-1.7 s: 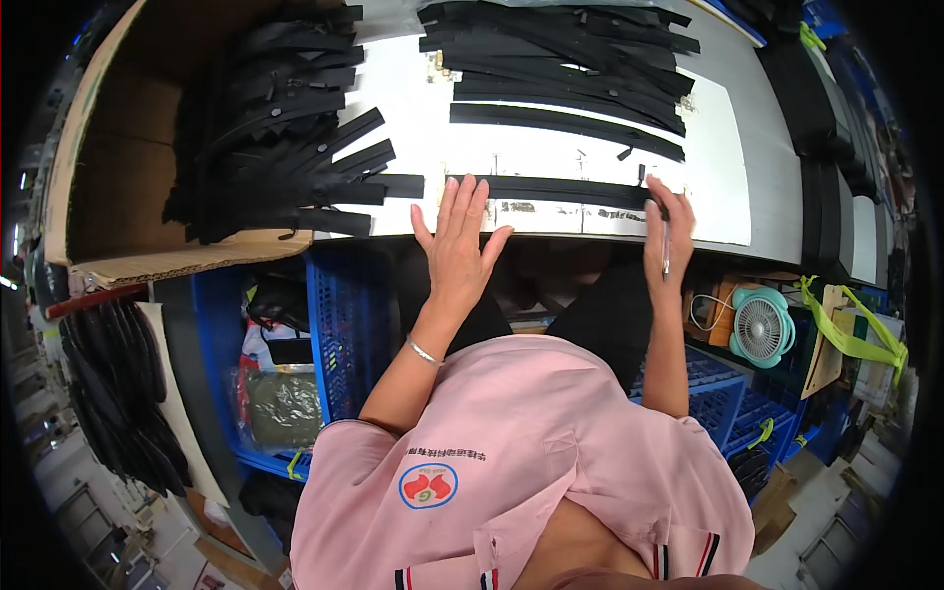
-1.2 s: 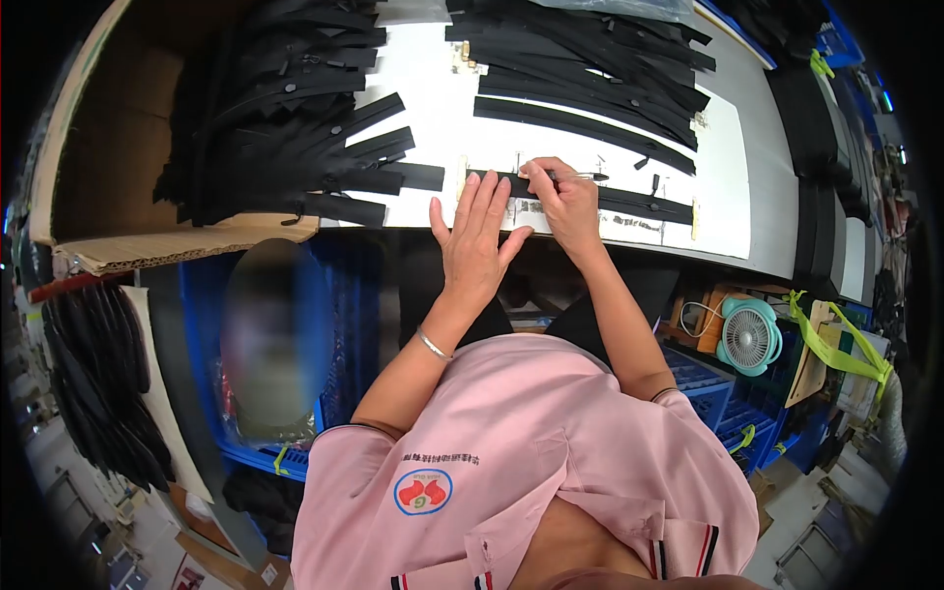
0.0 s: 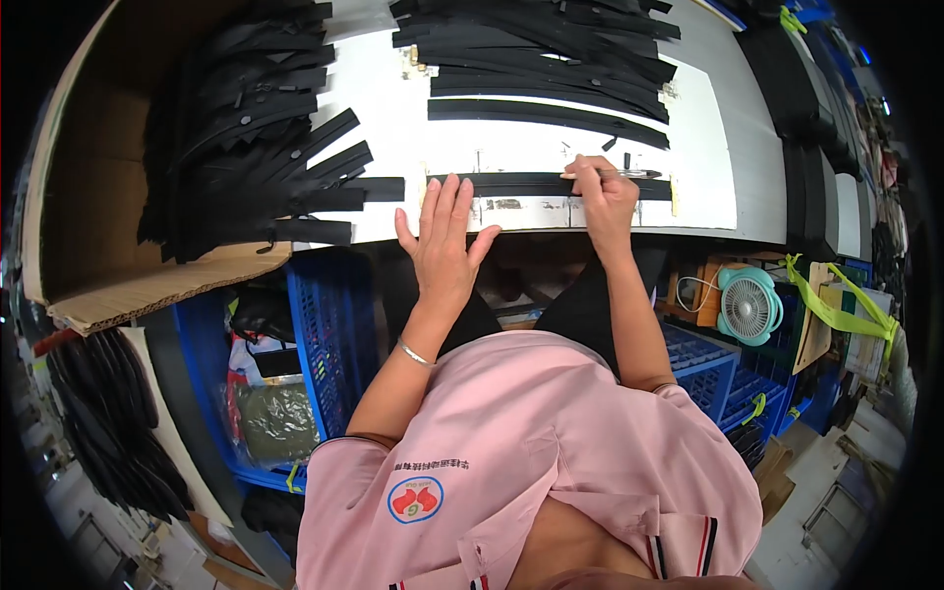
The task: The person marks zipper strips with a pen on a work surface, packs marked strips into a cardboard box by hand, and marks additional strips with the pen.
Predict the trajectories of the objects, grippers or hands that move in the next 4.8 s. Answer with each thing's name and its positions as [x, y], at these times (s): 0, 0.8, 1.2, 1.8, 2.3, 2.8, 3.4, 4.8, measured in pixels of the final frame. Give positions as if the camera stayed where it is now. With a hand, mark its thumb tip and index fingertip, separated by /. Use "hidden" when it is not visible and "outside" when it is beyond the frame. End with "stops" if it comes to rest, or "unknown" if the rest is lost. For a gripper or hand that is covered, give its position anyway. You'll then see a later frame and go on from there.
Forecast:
pen: [617, 174] [609, 175] [608, 175] [684, 182] [678, 179] [678, 178] [691, 186] [690, 184]
black zipper strip: [325, 192] [325, 192] [325, 192] [325, 192] [325, 192] [325, 192] [325, 192] [462, 170]
left hand: [495, 230]/[467, 184] [556, 235]/[547, 187] [553, 233]/[547, 188] [553, 229]/[548, 187] [635, 195]/[636, 183] [633, 195]/[636, 185] [625, 219]/[632, 190] [541, 156]/[547, 147]
right hand: [580, 158]/[567, 167] [579, 162]/[574, 172] [575, 173]/[574, 188] [661, 168]/[648, 176] [654, 167]/[643, 175] [652, 171]/[642, 178] [665, 175]/[652, 184] [664, 169]/[652, 172]

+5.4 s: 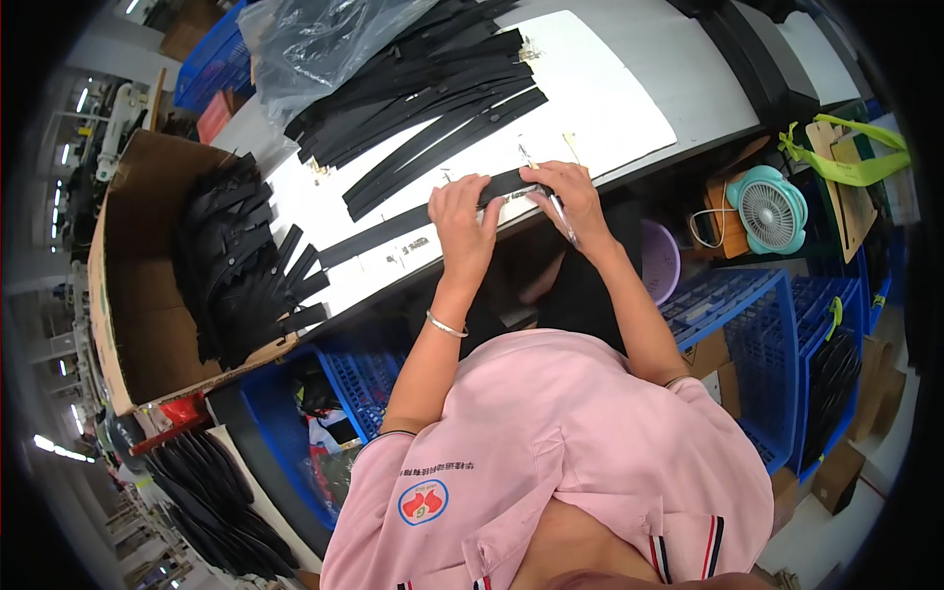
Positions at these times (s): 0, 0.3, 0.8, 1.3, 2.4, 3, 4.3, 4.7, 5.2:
pen: [562, 217] [569, 188] [547, 194] [562, 207] [565, 208] [582, 201] [413, 206] [409, 210] [434, 188]
black zipper strip: [423, 215] [430, 220] [451, 192] [453, 200] stops
left hand: [492, 198]/[486, 180] [487, 193]/[477, 182] [487, 168]/[473, 145] [335, 563]/[334, 535] [307, 455]/[282, 438] [422, 266]/[385, 235] [423, 265]/[375, 238] stops
right hand: [531, 194]/[528, 178] [537, 164]/[536, 151] [540, 157]/[540, 144] [544, 182]/[550, 155] [549, 179]/[548, 157] [564, 173]/[558, 153] [385, 223]/[392, 222] [386, 232]/[397, 235] [404, 209]/[405, 220]

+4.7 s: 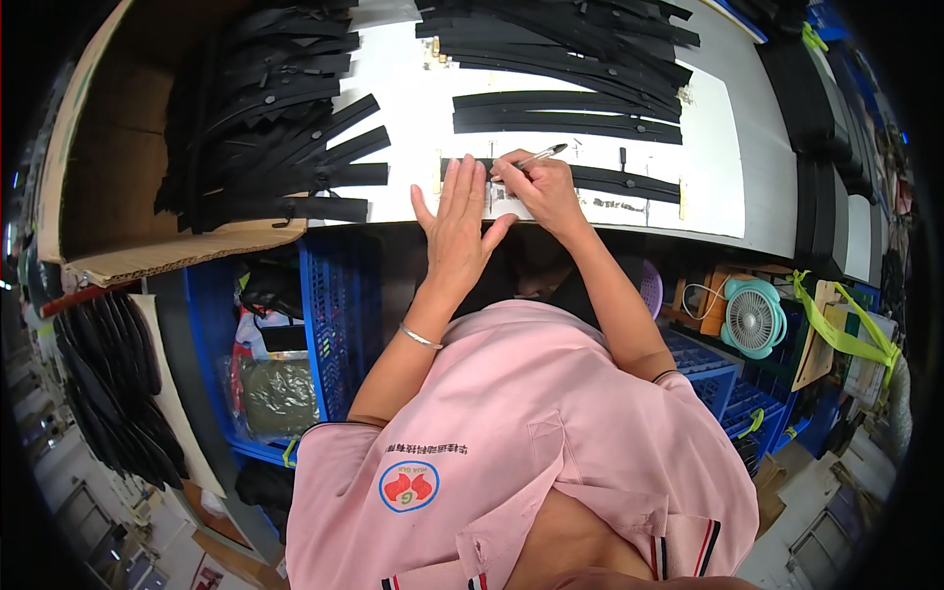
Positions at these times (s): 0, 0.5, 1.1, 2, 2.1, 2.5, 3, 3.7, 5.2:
pen: [534, 159] [584, 160] [617, 161] [613, 159] [620, 162] [694, 183] [685, 182] [682, 180] [692, 190]
black zipper strip: [316, 164] [316, 164] [316, 164] [316, 164] [316, 164] [316, 164] [316, 164] [316, 164] [343, 150]
left hand: [509, 218]/[480, 164] [508, 217]/[481, 164] [513, 216]/[489, 165] [568, 186]/[569, 178] [570, 185]/[568, 178] [573, 185]/[578, 178] [638, 193]/[643, 183] [638, 193]/[643, 185] [413, 139]/[404, 133]
right hand: [499, 166]/[500, 174] [543, 159]/[531, 168] [588, 155]/[583, 161] [584, 170]/[582, 177] [589, 175]/[584, 181] [669, 170]/[656, 174] [662, 170]/[653, 171] [659, 177]/[652, 183] [667, 176]/[661, 177]

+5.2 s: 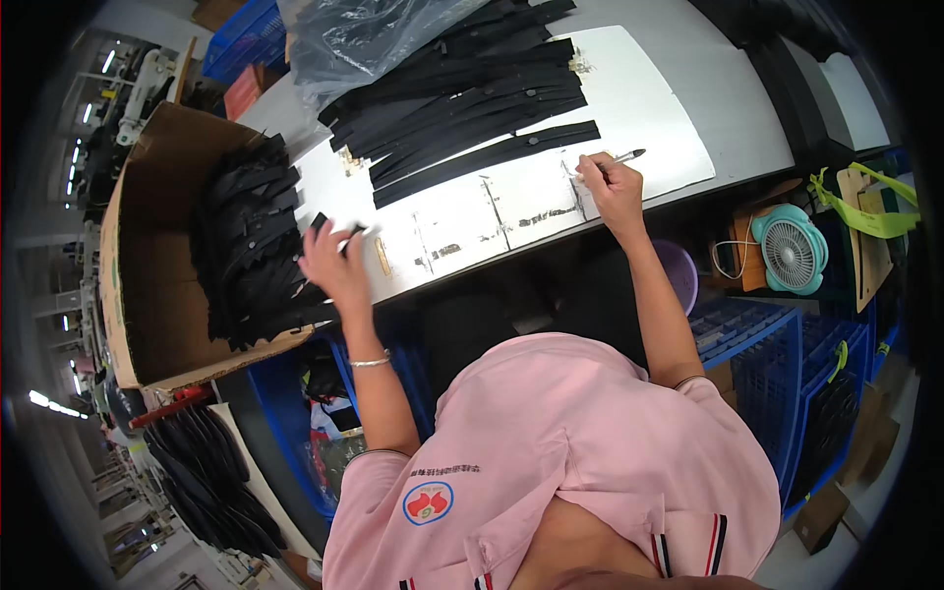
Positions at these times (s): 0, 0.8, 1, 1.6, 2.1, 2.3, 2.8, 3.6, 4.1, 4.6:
pen: [617, 159] [587, 251] [623, 238] [610, 236] [459, 209] [454, 213] [455, 217] [536, 200] [532, 191] [529, 195]
black zipper strip: [305, 268] [464, 223] [490, 212] [479, 215] stops
left hand: [357, 237]/[348, 236] [496, 233]/[477, 205] [470, 250]/[444, 222] [440, 262]/[413, 234] [441, 261]/[403, 236] [442, 262]/[402, 237] [444, 263]/[403, 236] [444, 261]/[405, 237] [444, 261]/[406, 235] [485, 220]/[479, 212]
right hand: [582, 161]/[580, 164] [571, 218]/[571, 188] [610, 200]/[608, 175] [592, 194]/[588, 174] [418, 219]/[420, 220] [416, 225]/[422, 223] [418, 229]/[424, 231] [488, 192]/[484, 184] [489, 196]/[495, 194] [489, 194]/[494, 195]

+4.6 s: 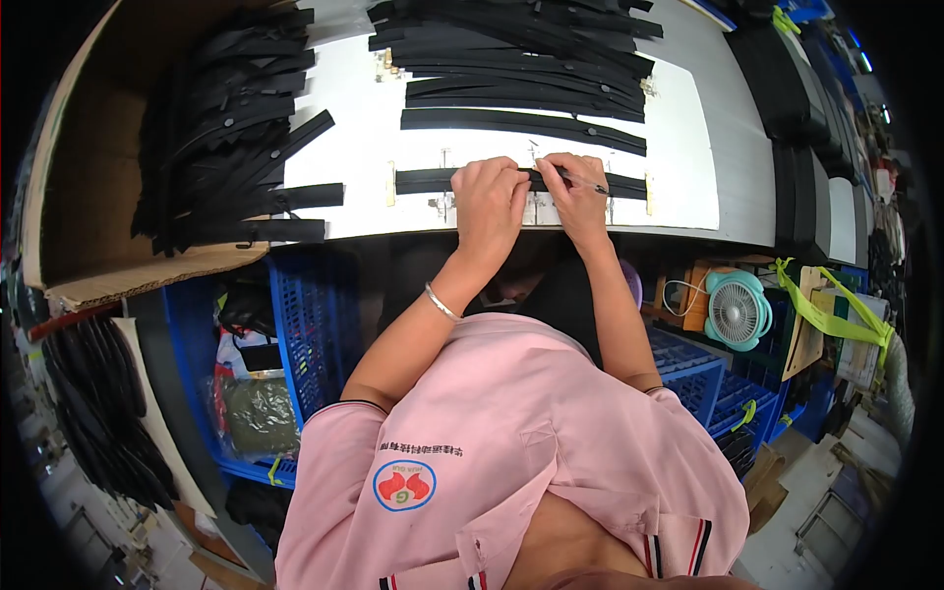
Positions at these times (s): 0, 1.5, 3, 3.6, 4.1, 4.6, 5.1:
pen: [581, 181] [661, 186] [672, 195] [668, 195] [664, 193] [638, 191] [627, 253]
black zipper strip: [527, 180] [527, 180] [524, 123] stops
black zipper strip: [274, 155] [274, 155] [274, 155] [267, 167] [284, 172] [459, 186] [538, 186]
left hand: [526, 186]/[525, 176] [604, 185]/[604, 178] [585, 156]/[582, 127] [319, 132]/[310, 127] [336, 149]/[323, 141] [562, 186]/[556, 176] [536, 206]/[529, 171]
right hand: [541, 162]/[544, 166] [627, 164]/[620, 172] [640, 172]/[628, 183] [636, 169]/[626, 178] [635, 171]/[626, 176] [626, 175]/[631, 166] [628, 208]/[639, 191]

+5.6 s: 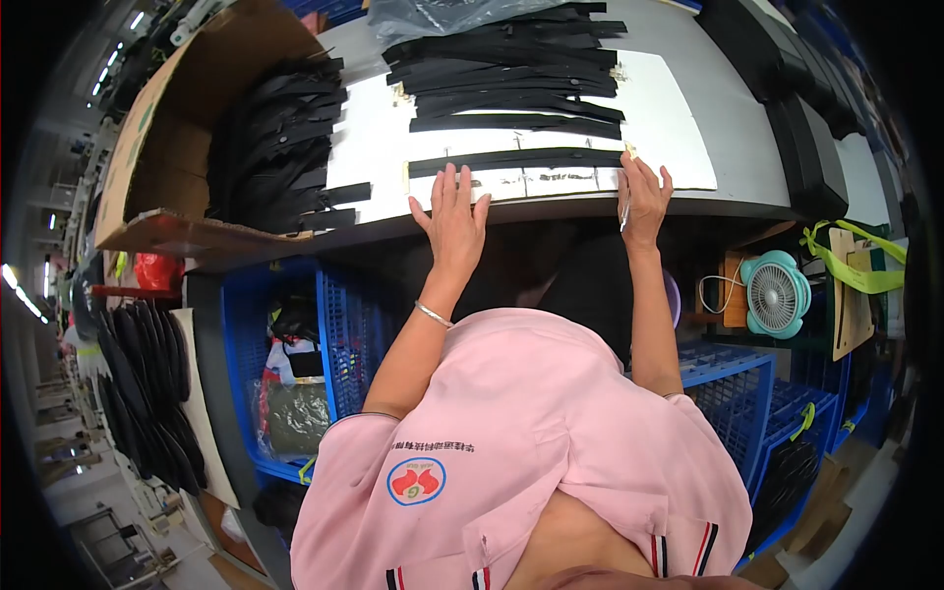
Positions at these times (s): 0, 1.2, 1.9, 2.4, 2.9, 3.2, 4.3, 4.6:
pen: [625, 214] [486, 147] [483, 152] [502, 148] [558, 143] [554, 143] [641, 137] [629, 140]
left hand: [486, 200]/[462, 171] [464, 201]/[440, 170] [465, 202]/[437, 170] [464, 202]/[439, 170] [467, 199]/[442, 168] [506, 169]/[503, 158] [509, 169]/[509, 162] [580, 160]/[577, 152]
right hand: [620, 173]/[625, 156] [451, 153]/[453, 157] [449, 163]/[453, 170] [462, 159]/[465, 171] [523, 140]/[526, 152] [522, 141]/[527, 149] [606, 131]/[599, 142] [597, 134]/[596, 143]

